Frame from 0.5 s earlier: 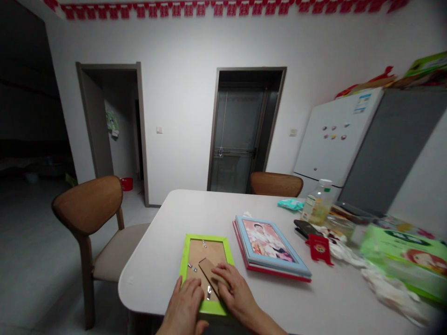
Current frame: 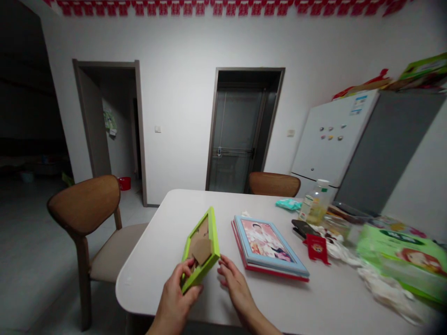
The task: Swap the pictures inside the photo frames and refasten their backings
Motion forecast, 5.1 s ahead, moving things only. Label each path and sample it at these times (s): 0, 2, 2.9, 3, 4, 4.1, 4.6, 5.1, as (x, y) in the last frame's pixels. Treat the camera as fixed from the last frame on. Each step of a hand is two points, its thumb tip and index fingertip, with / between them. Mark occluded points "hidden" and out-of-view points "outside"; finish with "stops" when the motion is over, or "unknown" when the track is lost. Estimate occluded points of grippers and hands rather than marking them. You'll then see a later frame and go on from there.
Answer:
green photo frame: (201, 249) (263, 232) (209, 215) (207, 217) (207, 217) (207, 217) (206, 218) (210, 229)
photo of a woman with beige paper insert: hidden (264, 231) (210, 215) (207, 213) (207, 213) (207, 213) (206, 216) (212, 229)
light blue photo frame: (267, 243) (273, 257) (218, 235) (207, 220) stops
red photo frame: (271, 271) (291, 259) (253, 238) (205, 241) stops
left hand: (198, 289)/(194, 284) (253, 241)/(250, 242) (201, 229)/(197, 227) (195, 225)/(186, 219) (198, 195)/(208, 224) (197, 201)/(206, 230) (201, 241)/(203, 253) (205, 242)/(205, 240)
right hand: (223, 263)/(219, 253) (290, 248)/(283, 236) (240, 223)/(240, 216) (242, 224)/(242, 212) (223, 195)/(219, 221) (216, 201)/(214, 226) (204, 242)/(205, 222) (206, 252)/(204, 236)

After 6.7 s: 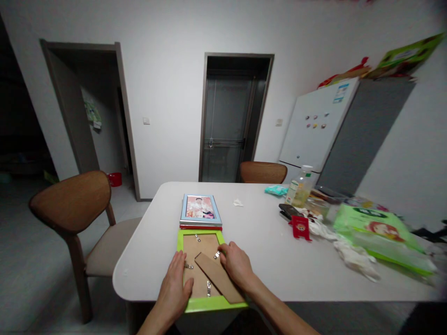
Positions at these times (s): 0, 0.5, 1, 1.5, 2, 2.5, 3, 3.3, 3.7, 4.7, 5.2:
brown backing board of the green frame: (206, 265) (202, 266) (200, 267) (201, 266) (200, 266) (207, 266) (203, 266) (201, 266) (199, 258) (153, 263) (137, 261)
photo of a woman with beige paper insert: hidden hidden hidden hidden hidden hidden hidden hidden hidden (211, 265) (208, 253)
left hand: (188, 280)/(186, 255) (183, 275)/(180, 252) (182, 275)/(181, 253) (182, 275)/(181, 254) (182, 275)/(181, 255) (182, 274)/(182, 254) (182, 274)/(182, 254) (183, 275)/(182, 254) (187, 265)/(186, 257) (142, 259)/(139, 247) (216, 288)/(215, 258)
right hand: (223, 252)/(220, 252) (199, 241)/(199, 242) (189, 256)/(189, 249) (192, 259)/(189, 257) (207, 291)/(201, 290) (208, 282)/(203, 276) (212, 287)/(209, 273) (213, 284)/(208, 268) (213, 271)/(207, 256) unknown

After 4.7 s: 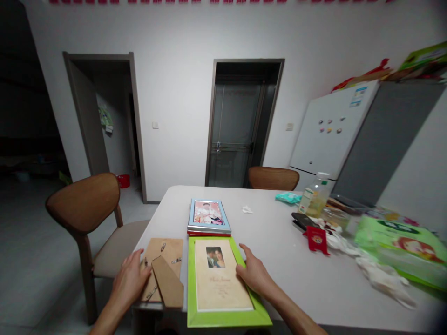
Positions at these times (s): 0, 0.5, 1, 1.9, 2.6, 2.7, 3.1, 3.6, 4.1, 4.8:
photo of a woman with beige paper insert: (220, 274) (217, 262) (180, 268) (192, 275) (193, 275) (193, 275) (191, 269) (179, 250) (209, 243) (227, 273)
left hand: (150, 264)/(147, 251) (227, 301)/(225, 268) (164, 282)/(162, 259) (177, 303)/(177, 276) (171, 318)/(185, 283) (172, 317)/(186, 283) (168, 299)/(185, 277) (162, 268)/(169, 256) (191, 257)/(194, 247) (213, 311)/(208, 276)

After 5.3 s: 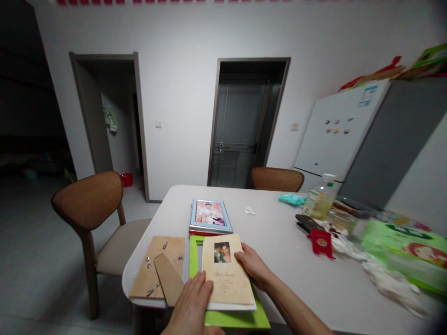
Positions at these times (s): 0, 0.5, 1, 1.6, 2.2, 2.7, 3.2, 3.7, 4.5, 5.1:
green photo frame: (222, 279) (222, 279) (222, 279) (222, 279) (222, 279) (222, 279) (222, 279) (222, 279) (218, 279) (213, 272)
brown backing board of the green frame: (161, 267) (161, 267) (161, 267) (161, 267) (161, 267) (162, 268) (162, 269) (152, 268) (218, 275) (213, 271)
photo of a woman with beige paper insert: (228, 272) (223, 271) (225, 271) (218, 274) (217, 276) (215, 275) (216, 274) (216, 274) hidden hidden
left hand: outside/(211, 285) outside/(211, 287) outside/(211, 290) outside/(212, 291) outside/(213, 294) (173, 281)/(171, 255) (165, 275)/(160, 253) (153, 286)/(152, 258) (213, 326)/(205, 275) (213, 333)/(211, 308)
right hand: (236, 257)/(227, 243) (231, 257)/(222, 243) (231, 256)/(224, 241) (224, 255)/(226, 256) (223, 258)/(228, 253) (212, 266)/(211, 257) (179, 277)/(178, 263) (162, 287)/(161, 257) (235, 291)/(230, 289) (224, 288)/(218, 280)

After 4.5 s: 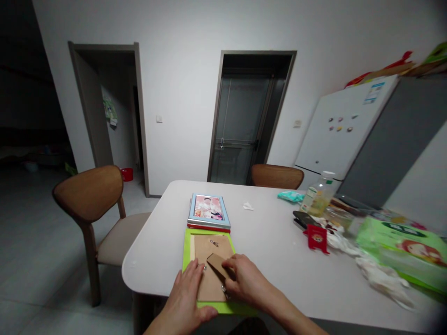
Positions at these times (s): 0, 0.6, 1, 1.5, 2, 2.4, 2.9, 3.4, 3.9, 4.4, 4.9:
left hand: (208, 312)/(201, 265) (207, 318)/(206, 296) (207, 313)/(207, 296) (205, 313)/(205, 297) (203, 313)/(204, 297) (203, 312)/(204, 292) (203, 312)/(204, 294) (203, 312)/(204, 293) (201, 311)/(203, 292) (201, 314)/(203, 296) (201, 311)/(204, 292)
right hand: (230, 280)/(225, 279) (219, 278)/(214, 271) (205, 270)/(201, 269) (196, 273)/(192, 269) (218, 288)/(213, 291) (220, 291)/(208, 293) (230, 258)/(226, 260) (226, 256)/(223, 257) (207, 238)/(207, 240) (206, 235)/(205, 237) (205, 234)/(206, 235)

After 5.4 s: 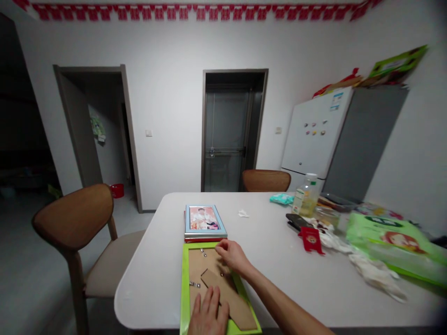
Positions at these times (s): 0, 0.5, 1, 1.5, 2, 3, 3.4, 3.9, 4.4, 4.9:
green photo frame: (214, 287) (218, 262) (272, 247) (264, 245) stops
photo of a woman with beige paper insert: hidden (225, 259) (272, 246) (264, 243) stops
light blue photo frame: (204, 220) (204, 220) (204, 220) (204, 220) (206, 220) (229, 285) (223, 282) (217, 284) stops
left hand: (217, 317)/(227, 307) (226, 283)/(221, 268) (263, 264)/(250, 245) (249, 258)/(245, 244) (205, 248)/(207, 232) (207, 281)/(212, 267) (196, 285)/(192, 262) (197, 293)/(189, 267) (193, 296)/(189, 267) (193, 296)/(190, 269)
right hand: (218, 246)/(216, 250) (233, 267)/(225, 270) (288, 241)/(285, 233) (277, 235)/(274, 231) (218, 227)/(222, 222) outside/(204, 317) (200, 326)/(189, 312) (212, 288)/(205, 282) (212, 266)/(209, 270) (201, 256)/(201, 258)

